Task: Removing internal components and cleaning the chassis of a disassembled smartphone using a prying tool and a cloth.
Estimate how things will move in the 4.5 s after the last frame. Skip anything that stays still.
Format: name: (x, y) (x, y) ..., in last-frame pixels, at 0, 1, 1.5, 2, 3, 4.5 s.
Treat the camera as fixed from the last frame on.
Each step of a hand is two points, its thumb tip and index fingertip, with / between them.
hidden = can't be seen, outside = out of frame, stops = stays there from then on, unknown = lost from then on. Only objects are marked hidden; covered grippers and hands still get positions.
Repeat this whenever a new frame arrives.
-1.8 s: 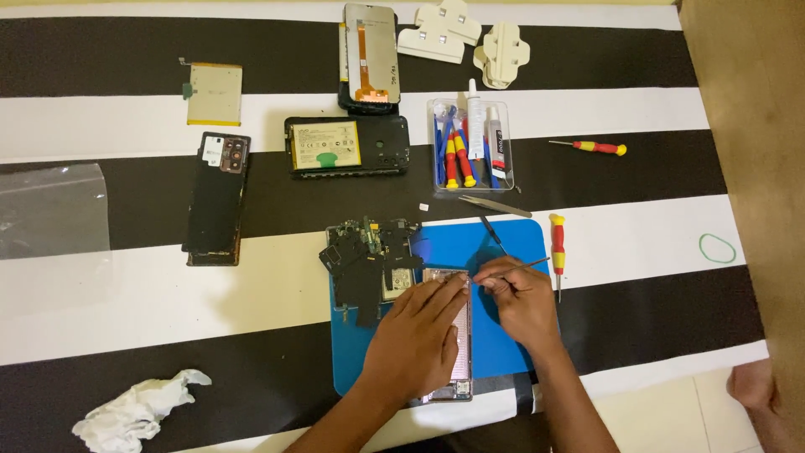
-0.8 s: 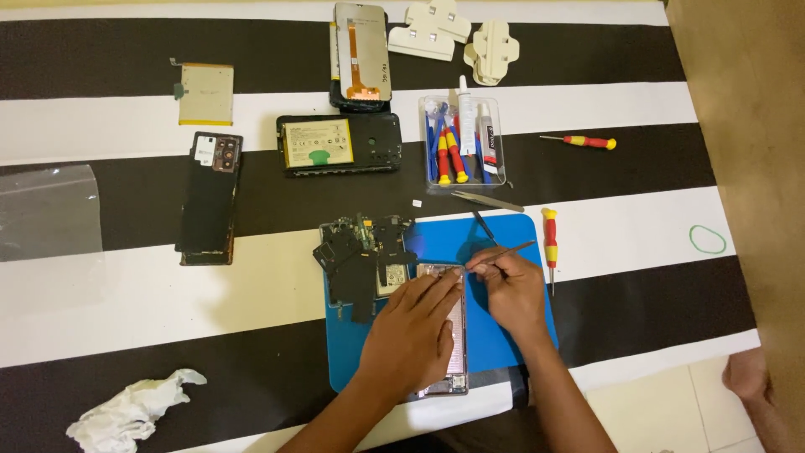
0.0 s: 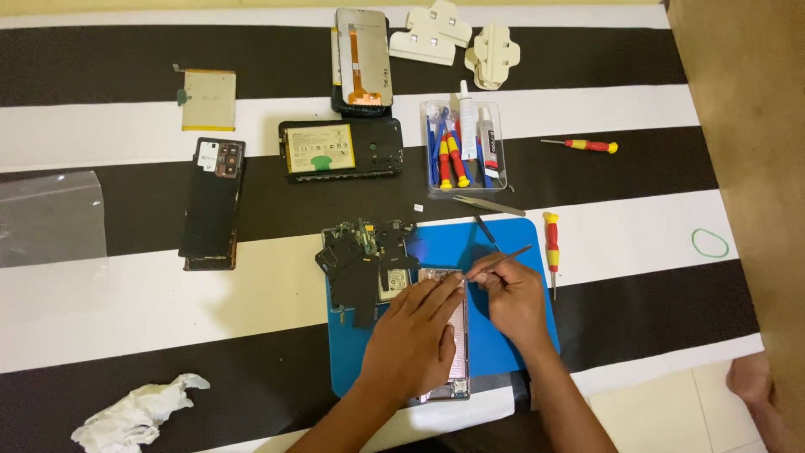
metal tweezers: (498, 263) (504, 261) (516, 256) (507, 261) (502, 262) (509, 270)
right hand: (483, 268)/(468, 277) (485, 271)/(473, 276) (485, 267)/(479, 261) (480, 268)/(472, 273) stops

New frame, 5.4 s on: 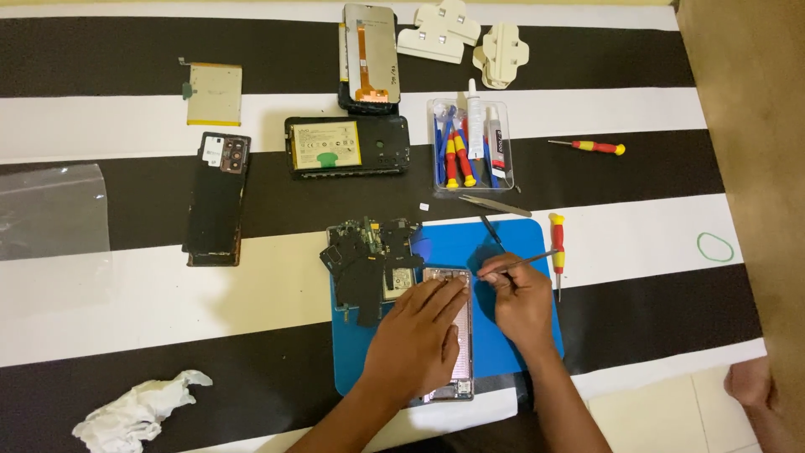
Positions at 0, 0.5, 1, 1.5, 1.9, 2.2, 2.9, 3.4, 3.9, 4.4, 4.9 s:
metal tweezers: (518, 263) (514, 268) (513, 272) (527, 261) (536, 361) (520, 404) (512, 369) (524, 378) (539, 303) (518, 281) (519, 286)
left hand: (459, 329)/(467, 290) (457, 328)/(467, 289) (458, 329)/(468, 289) (457, 332)/(468, 291) (475, 349)/(468, 350) (448, 385)/(450, 384) (441, 375)/(447, 365) (426, 386)/(426, 391) (356, 359)/(351, 326) (434, 358)/(437, 336) (450, 358)/(451, 326)
right hand: (491, 271)/(481, 276) (482, 273)/(475, 275) (481, 274)/(475, 279) (496, 273)/(487, 278) (488, 350)/(478, 350) (474, 392)/(460, 381) (471, 373)/(463, 364) (483, 385)/(480, 384) (502, 307)/(501, 293) (487, 286)/(483, 272) (487, 288)/(484, 273)

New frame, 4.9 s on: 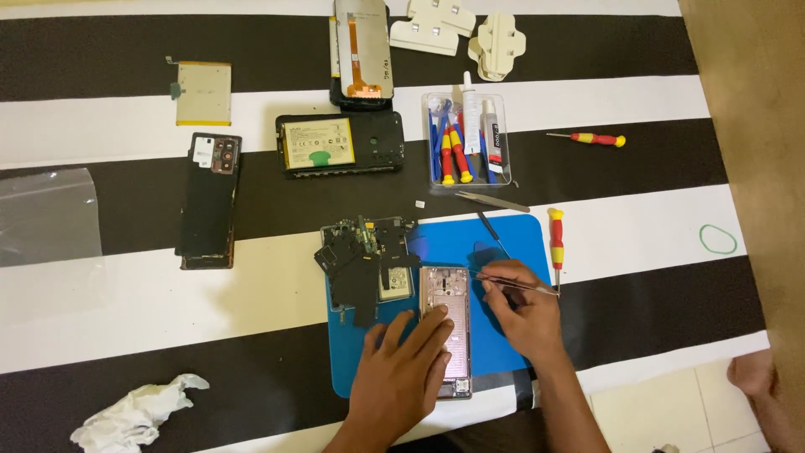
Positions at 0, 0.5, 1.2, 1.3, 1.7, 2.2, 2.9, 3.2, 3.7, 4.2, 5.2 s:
metal tweezers: (517, 284) (515, 288) (513, 283) (512, 286) (514, 320) (520, 383) (488, 291) (504, 278) (493, 264) stops
left hand: (448, 358)/(449, 326) (445, 359)/(449, 325) (445, 358)/(449, 325) (445, 357)/(449, 327) (444, 356)/(449, 326) (444, 357)/(447, 325) (450, 404)/(414, 342) (417, 396)/(409, 349) (447, 373)/(420, 345) (430, 358)/(415, 317) (147, 410)/(139, 390)
right hand: (485, 287)/(482, 272) (482, 289)/(481, 273) (481, 284)/(477, 268) (479, 286)/(477, 270) (482, 314)/(479, 300) (485, 384)/(480, 374) (456, 299)/(453, 291) (474, 288)/(473, 279) (464, 345)/(474, 338) (458, 345)/(460, 346) (462, 317)/(478, 331)

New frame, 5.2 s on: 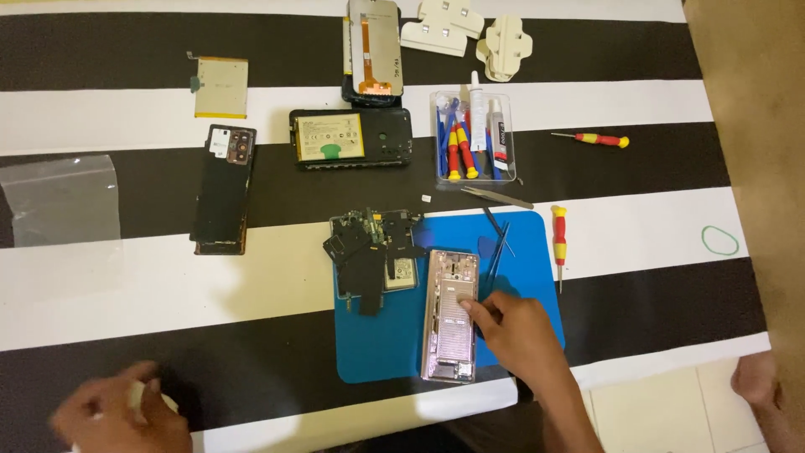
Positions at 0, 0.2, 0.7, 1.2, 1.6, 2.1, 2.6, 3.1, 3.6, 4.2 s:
crumpled white cloth: (136, 404) (126, 415) (474, 330) (480, 335) (463, 323) (468, 308) (468, 324) (449, 323) (473, 274) (474, 293)
left hand: (158, 389)/(151, 369) (153, 410)/(150, 386) (454, 376)/(414, 313) (453, 362)/(435, 303) stops
right hand: (465, 308)/(480, 323) (487, 319)/(494, 330) (485, 356)/(489, 318) (502, 348)/(476, 331) (471, 355)/(458, 320) (465, 326)/(472, 295) (469, 347)/(467, 316) (454, 351)/(444, 316) (485, 293)/(475, 266) (490, 315)/(479, 284)

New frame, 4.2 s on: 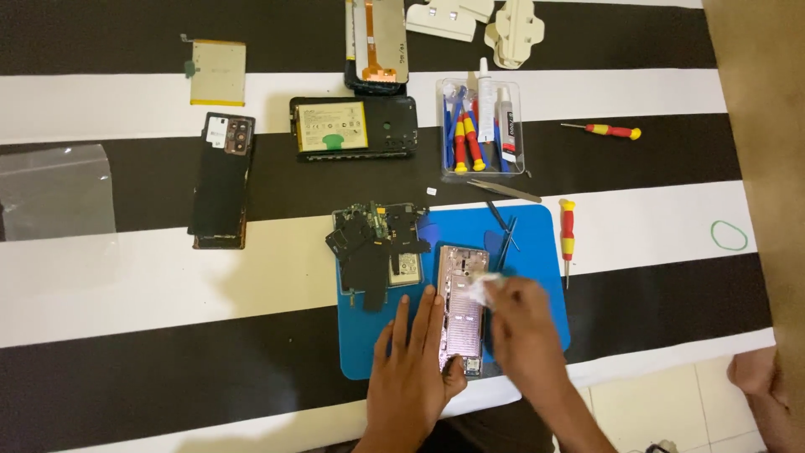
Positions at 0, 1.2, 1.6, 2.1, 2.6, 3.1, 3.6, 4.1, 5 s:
crumpled white cloth: (481, 289) (487, 350) (487, 305) (489, 303) (486, 330) (453, 364) (445, 352) (443, 276) (493, 327)
left hand: (457, 359)/(438, 300) (460, 359)/(439, 300) (457, 358)/(439, 299) (456, 359)/(438, 299) (458, 357)/(439, 300) (455, 375)/(448, 304) (460, 376)/(444, 303) (451, 381)/(437, 320) (458, 383)/(473, 343)
right hand: (496, 312)/(486, 280) (499, 368)/(472, 359) (494, 339)/(484, 302) (491, 339)/(484, 310) (485, 378)/(478, 338) (464, 410)/(446, 393) (452, 395)/(449, 390) (467, 320)/(450, 325) (487, 342)/(487, 317)

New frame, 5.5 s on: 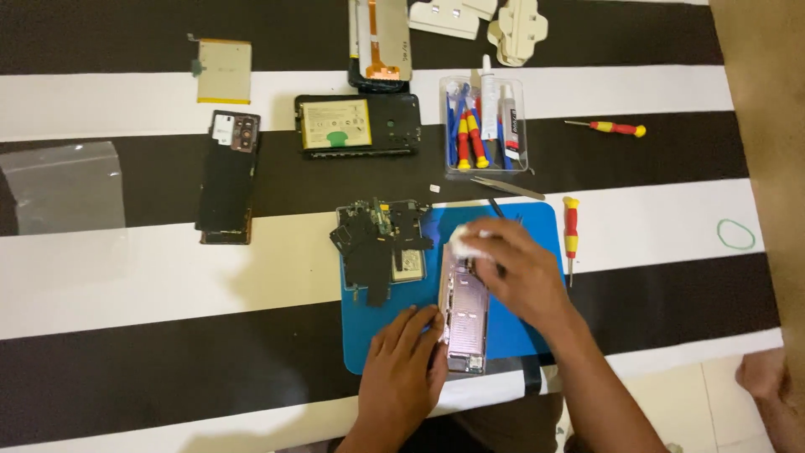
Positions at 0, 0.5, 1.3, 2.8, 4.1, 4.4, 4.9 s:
pink metal phone chassis: (464, 308) (464, 307) (464, 309) (453, 314) (447, 320) (443, 315) (433, 316)
crumpled white cloth: (468, 243) (463, 246) (446, 286) (528, 322) (521, 304) stops
left hand: (445, 348)/(443, 321) (446, 348)/(443, 320) (446, 349)/(442, 323) (462, 374)/(441, 303) (422, 353)/(415, 314) (422, 346)/(403, 309) (436, 372)/(393, 313)
right hand: (475, 257)/(463, 240) (479, 257)/(457, 243) (483, 312)/(445, 292) (526, 327)/(534, 309) (520, 312)/(521, 291) stops

